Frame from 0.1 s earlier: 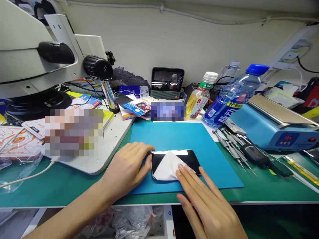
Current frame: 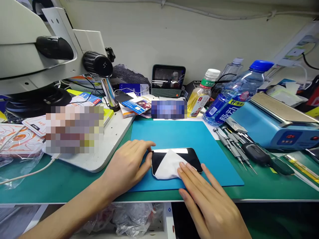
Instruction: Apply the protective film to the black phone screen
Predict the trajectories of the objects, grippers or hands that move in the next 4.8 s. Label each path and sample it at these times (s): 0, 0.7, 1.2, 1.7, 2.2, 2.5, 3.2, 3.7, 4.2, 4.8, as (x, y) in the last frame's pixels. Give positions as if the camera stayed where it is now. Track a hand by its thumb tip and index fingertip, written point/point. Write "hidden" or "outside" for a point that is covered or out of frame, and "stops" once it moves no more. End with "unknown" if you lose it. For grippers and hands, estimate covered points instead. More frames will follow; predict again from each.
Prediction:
white cleaning wipe: (170, 165) (177, 147) (182, 150) (202, 157) (203, 132) (206, 134) stops
left hand: (150, 152)/(155, 147) (151, 152)/(155, 147) (157, 161)/(157, 151) (160, 168)/(159, 150) (161, 178)/(160, 149) (160, 178)/(161, 148) (152, 174)/(155, 152) (153, 176)/(154, 152) (151, 175)/(154, 152) (150, 174)/(153, 153)
right hand: (183, 187)/(177, 166) (189, 164)/(185, 150) (194, 171)/(190, 153) (219, 155)/(212, 149) (207, 138)/(202, 131) (198, 149)/(191, 142) (162, 172)/(156, 167) (162, 173)/(155, 168) (161, 177)/(154, 169) (159, 179)/(153, 167)

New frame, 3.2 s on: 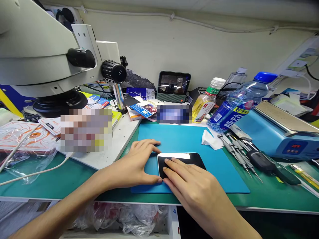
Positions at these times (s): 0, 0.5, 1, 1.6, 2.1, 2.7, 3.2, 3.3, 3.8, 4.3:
right hand: (171, 176)/(163, 171) (170, 178)/(162, 172) (168, 181)/(161, 173) (167, 183)/(160, 171) (167, 181)/(161, 170) (167, 178)/(161, 169) (171, 175)/(164, 167) (171, 176)/(165, 168) (170, 180)/(165, 173) (171, 178)/(167, 173)

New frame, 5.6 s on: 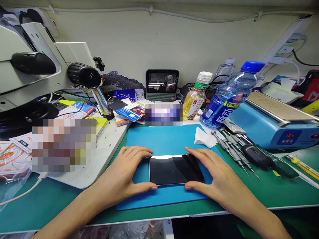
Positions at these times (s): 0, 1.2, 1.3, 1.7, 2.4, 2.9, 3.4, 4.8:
left hand: (155, 184)/(153, 158) (151, 180)/(150, 156) (151, 181)/(149, 157) (151, 180)/(149, 157) (150, 180)/(149, 156) (150, 179)/(149, 156) (151, 183)/(150, 158) (154, 188)/(149, 159)
right hand: (185, 180)/(185, 148) (181, 181)/(181, 149) (181, 181)/(181, 150) (181, 180)/(181, 149) (181, 180)/(182, 149) (183, 178)/(182, 150) (186, 175)/(185, 148) (189, 172)/(187, 147)

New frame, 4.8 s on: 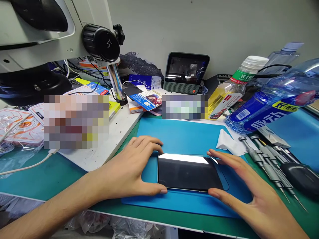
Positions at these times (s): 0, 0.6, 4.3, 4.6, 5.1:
left hand: (165, 191)/(161, 157) (164, 189)/(162, 157) (150, 185)/(158, 155) (156, 185)/(161, 156) (163, 187)/(162, 159)
right hand: (210, 183)/(211, 152) (209, 183)/(210, 153) (207, 191)/(208, 158) (207, 188)/(204, 157) (206, 186)/(203, 155)

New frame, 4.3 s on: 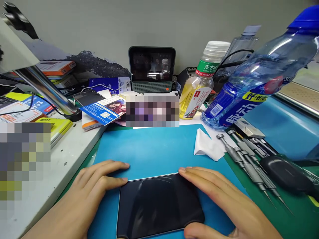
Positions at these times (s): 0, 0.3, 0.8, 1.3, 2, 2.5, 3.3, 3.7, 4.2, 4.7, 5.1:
left hand: (116, 224)/(122, 180) (120, 226)/(124, 182) (123, 235)/(123, 188) outside/(125, 186) (126, 238)/(125, 185) (127, 237)/(127, 185) (127, 235)/(127, 185) outside/(126, 187) outside/(125, 187) (126, 237)/(124, 188) outside/(123, 188)
right hand: (184, 218)/(181, 173) (183, 214)/(177, 172) (180, 215)/(176, 168) outside/(135, 222) (119, 231)/(111, 190) outside/(114, 228) outside/(122, 207) (128, 235)/(128, 195) outside/(134, 233) outside/(138, 186) outside/(146, 223)

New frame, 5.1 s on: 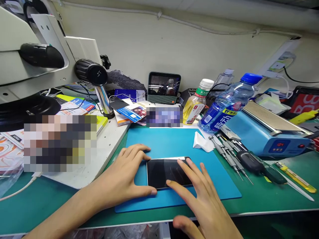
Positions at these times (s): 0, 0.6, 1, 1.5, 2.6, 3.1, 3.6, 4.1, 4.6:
right hand: (170, 220)/(168, 178) (173, 222)/(169, 179) (197, 185)/(193, 160) (184, 181)/(185, 156) (181, 178)/(180, 154) (193, 206)/(182, 174) (177, 213)/(170, 180) (182, 204)/(175, 175) (190, 183)/(181, 165)

